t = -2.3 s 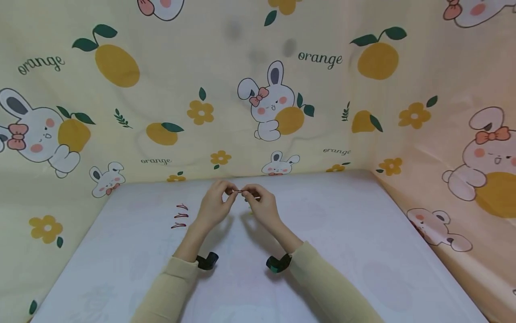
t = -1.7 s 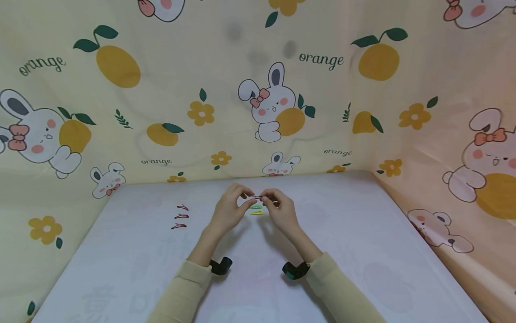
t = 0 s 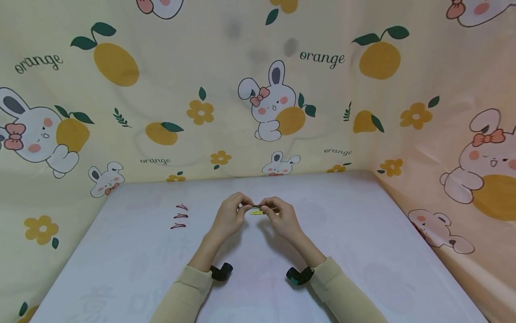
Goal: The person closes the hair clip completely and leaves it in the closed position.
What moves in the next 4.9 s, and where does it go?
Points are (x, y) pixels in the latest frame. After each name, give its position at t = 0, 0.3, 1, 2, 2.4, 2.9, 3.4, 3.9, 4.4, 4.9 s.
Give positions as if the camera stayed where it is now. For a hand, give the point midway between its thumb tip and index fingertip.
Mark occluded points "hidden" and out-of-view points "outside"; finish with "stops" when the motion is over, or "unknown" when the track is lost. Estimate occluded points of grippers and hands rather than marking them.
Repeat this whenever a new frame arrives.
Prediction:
red snap hair clip: (257, 205) (257, 206) (258, 205) (259, 204) (259, 204) (259, 206) (258, 211) (257, 216) stops
left hand: (257, 206) (258, 206) (259, 205) (260, 205) (259, 205) (258, 208) (257, 213) (257, 217) stops
right hand: (265, 206) (266, 206) (267, 205) (268, 202) (268, 203) (268, 206) (267, 210) (267, 215) (267, 218) (266, 219)

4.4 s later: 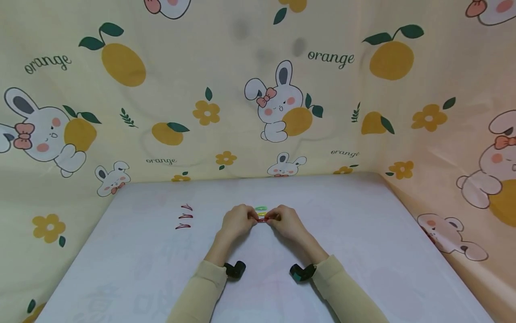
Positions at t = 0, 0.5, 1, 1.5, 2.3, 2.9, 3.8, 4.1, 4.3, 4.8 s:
left hand: (262, 221) (261, 221) (261, 221) (259, 212) (229, 199) (203, 204) (185, 224) stops
right hand: (272, 220) (271, 220) (271, 220) (273, 209) (263, 199) (242, 202) (216, 218) (209, 221) (206, 222) (198, 221)

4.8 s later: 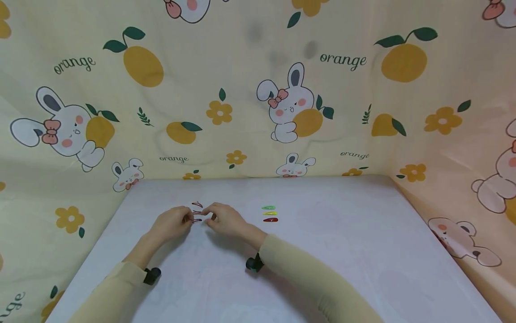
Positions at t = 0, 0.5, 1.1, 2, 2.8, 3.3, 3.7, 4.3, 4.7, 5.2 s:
red snap hair clip: (197, 220) (201, 213) (213, 205) (244, 197) (271, 197) (273, 200) (271, 201) stops
left hand: (196, 221) (201, 215) (212, 207) (245, 195) (272, 194) (273, 198) (270, 201) stops
right hand: (209, 218) (210, 214) (220, 205) (253, 197) (281, 199) (282, 201) (280, 203) stops

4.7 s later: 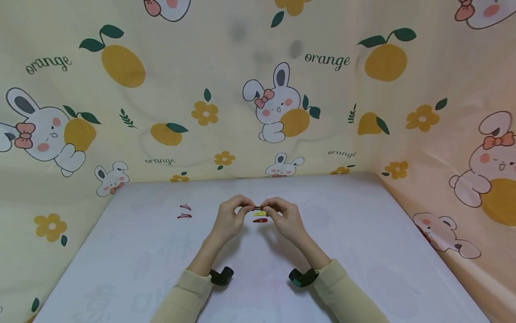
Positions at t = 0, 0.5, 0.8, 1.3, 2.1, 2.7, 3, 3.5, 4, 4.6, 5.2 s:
red snap hair clip: (258, 207) (258, 206) (259, 205) (259, 206) (259, 206) (260, 209) (261, 211) (263, 218) (260, 222) stops
left hand: (258, 207) (259, 206) (260, 206) (262, 208) (262, 208) (263, 211) (263, 213) (263, 219) (262, 224) stops
right hand: (267, 207) (268, 206) (269, 204) (269, 204) (268, 207) (269, 210) (270, 212) (271, 218) (270, 223) stops

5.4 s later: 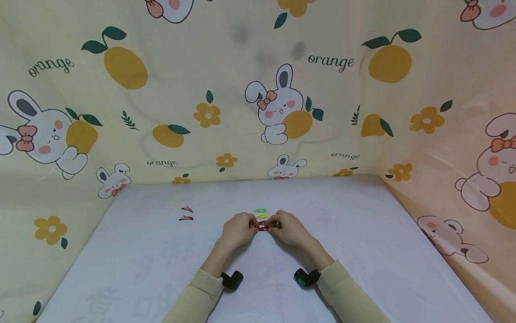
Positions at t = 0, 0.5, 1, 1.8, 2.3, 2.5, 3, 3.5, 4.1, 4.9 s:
red snap hair clip: (186, 218) (186, 218) (186, 218) (186, 218) (186, 218) (186, 218) (186, 218) (187, 218) (188, 210) (190, 203)
left hand: (262, 230) (262, 224) (250, 206) (217, 193) (193, 197) (188, 203) (186, 216) (188, 220) (188, 213) (191, 203)
right hand: (272, 229) (272, 226) (270, 209) (250, 205) (234, 209) (226, 210) (215, 213) (203, 212) (197, 210) (200, 203)

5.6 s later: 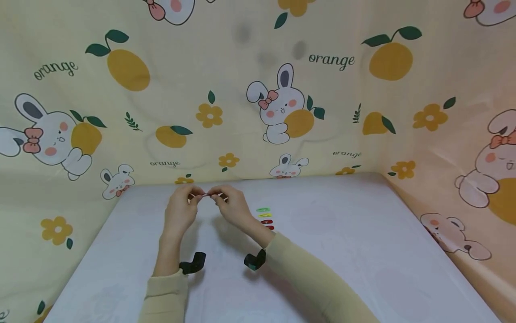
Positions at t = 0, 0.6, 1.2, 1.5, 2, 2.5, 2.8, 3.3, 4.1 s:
red snap hair clip: (206, 195) (224, 194) (245, 198) (254, 202) (262, 206) (263, 209) stops
left hand: (206, 195) (224, 194) (246, 197) (254, 202) (262, 207) (263, 209) stops
right hand: (215, 194) (234, 195) (256, 199) (264, 202) (271, 206) (272, 208) stops

